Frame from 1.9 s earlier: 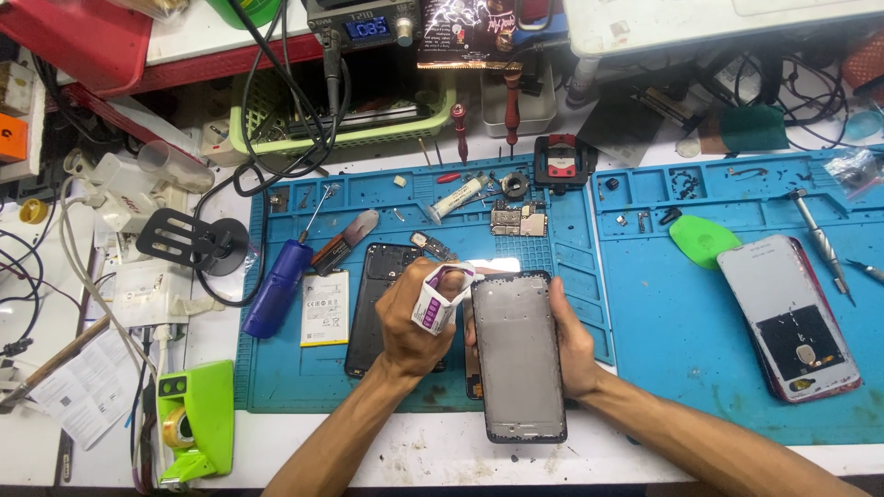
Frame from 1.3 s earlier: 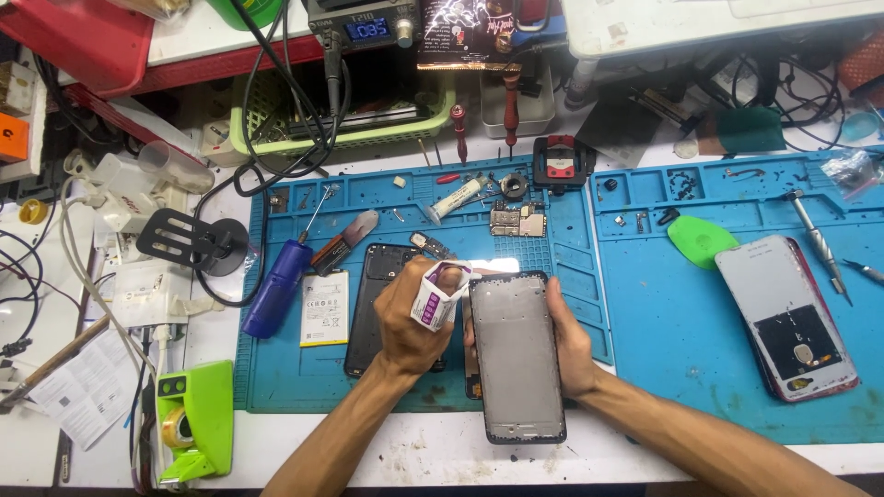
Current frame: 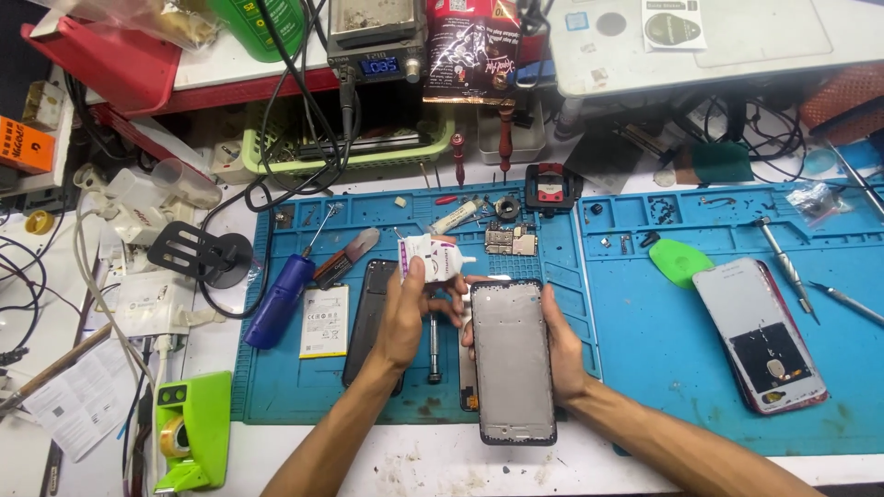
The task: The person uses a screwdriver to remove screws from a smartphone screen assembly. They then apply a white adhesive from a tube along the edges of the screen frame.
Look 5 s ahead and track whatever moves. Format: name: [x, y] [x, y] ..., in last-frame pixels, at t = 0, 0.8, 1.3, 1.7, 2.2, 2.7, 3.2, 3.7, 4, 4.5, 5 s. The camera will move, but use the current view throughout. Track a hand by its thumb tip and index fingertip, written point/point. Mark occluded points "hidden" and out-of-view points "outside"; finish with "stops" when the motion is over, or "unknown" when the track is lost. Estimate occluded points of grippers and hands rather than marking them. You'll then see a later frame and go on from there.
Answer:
white and purple adhesive tube: [432, 258] [450, 267] [440, 270] [446, 276] [437, 274] [452, 281] [466, 284] [472, 264] stops
grey phone screen frame with black rim: [512, 362] [513, 362] [508, 375] [506, 384] [511, 380] [510, 386] [515, 384] [523, 364] [525, 357] [529, 363] [535, 369]
left hand: [418, 259]/[458, 260] [441, 266]/[427, 224] [425, 266]/[416, 234] [425, 270]/[433, 225] [430, 272]/[425, 241] [425, 276]/[425, 233] [443, 282]/[458, 245] [436, 275]/[449, 244] [456, 291]/[469, 272] [457, 295]/[464, 290] [464, 291]/[456, 260]
right hand: [546, 287]/[460, 290] [553, 289]/[476, 274] [543, 296]/[458, 321] [536, 302]/[455, 334] [548, 299]/[452, 305] [539, 311]/[456, 319] [546, 303]/[463, 311] [563, 295]/[489, 299] [564, 288]/[485, 298] [568, 287]/[479, 297] [571, 286]/[480, 284]

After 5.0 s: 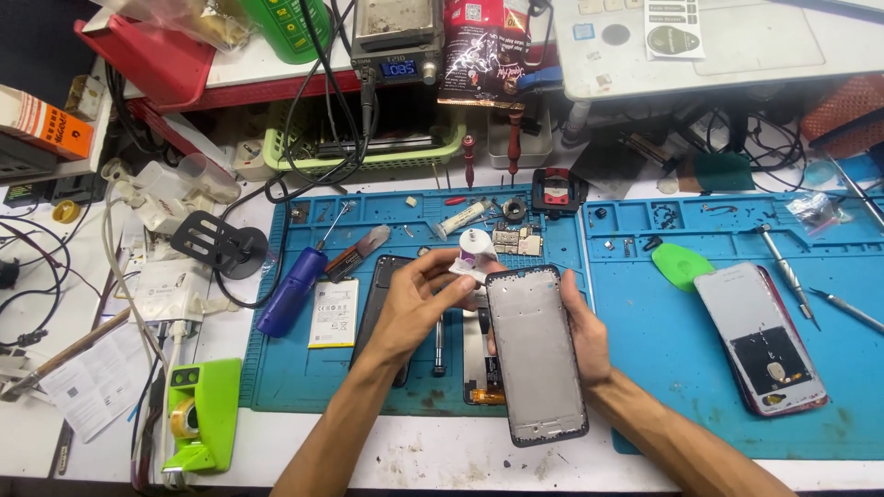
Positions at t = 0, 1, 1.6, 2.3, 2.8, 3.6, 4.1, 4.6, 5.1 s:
white and purple adhesive tube: [474, 254] [462, 264] [463, 261] [434, 252] [451, 260] [463, 262] [471, 262] [462, 260] [451, 253]
grey phone screen frame with black rim: [536, 355] [517, 361] [519, 362] [518, 359] [519, 361] [521, 363] [533, 366] [529, 369] [537, 341]
left hand: [469, 280]/[462, 252] [465, 271]/[463, 269] [466, 267]/[464, 270] [428, 249]/[433, 255] [448, 257]/[452, 257] [466, 272]/[460, 254] [478, 276]/[472, 268] [466, 266]/[464, 243] [461, 259]/[452, 244]
right hand: [572, 275]/[485, 273] [543, 276]/[474, 275] [539, 274]/[477, 272] [535, 268]/[473, 276] [545, 272]/[482, 277] [538, 270]/[482, 274] [542, 269]/[483, 261] [537, 279]/[486, 260] [559, 265]/[497, 251]

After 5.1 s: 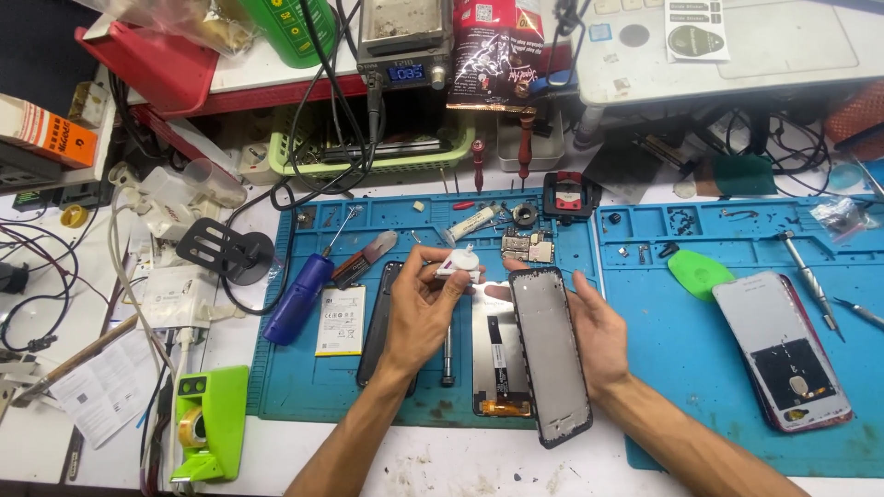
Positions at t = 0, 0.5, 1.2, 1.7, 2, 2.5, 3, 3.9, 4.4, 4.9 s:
white and purple adhesive tube: [460, 264] [456, 264] [460, 275] [475, 289] stops
grey phone screen frame with black rim: [550, 356] [533, 344] [530, 370] stops
left hand: [471, 271]/[462, 254] [461, 275]/[462, 259] [463, 284]/[479, 266] [472, 297]/[488, 281] [474, 299]/[486, 278] stops
right hand: [573, 278]/[508, 261] [541, 277]/[494, 287] [563, 284]/[480, 316] [566, 287]/[482, 326] [565, 288]/[484, 314] [567, 290]/[483, 327] [568, 292]/[485, 326] stops

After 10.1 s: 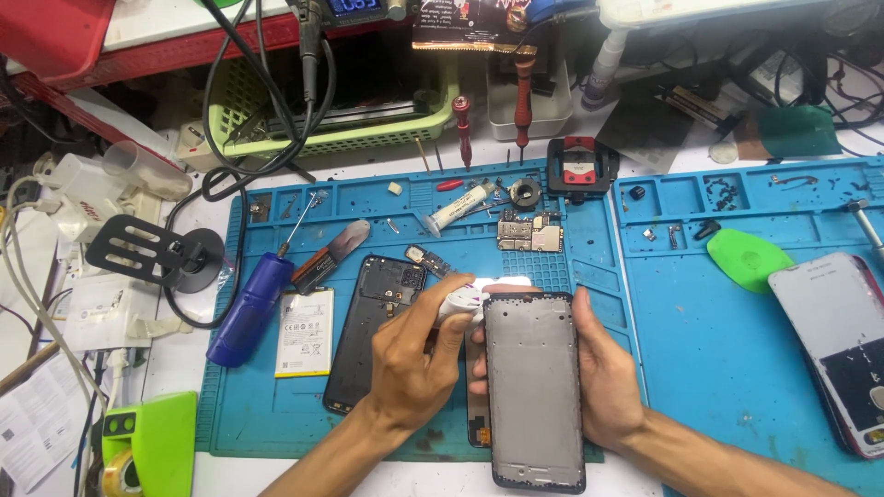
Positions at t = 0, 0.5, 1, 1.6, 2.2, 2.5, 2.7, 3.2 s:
right hand: [583, 289]/[475, 331] [583, 287]/[479, 315] [584, 287]/[481, 302] [583, 288]/[478, 321] [584, 287]/[480, 305] [584, 287]/[478, 323] [582, 286]/[481, 301] [584, 287]/[480, 316]

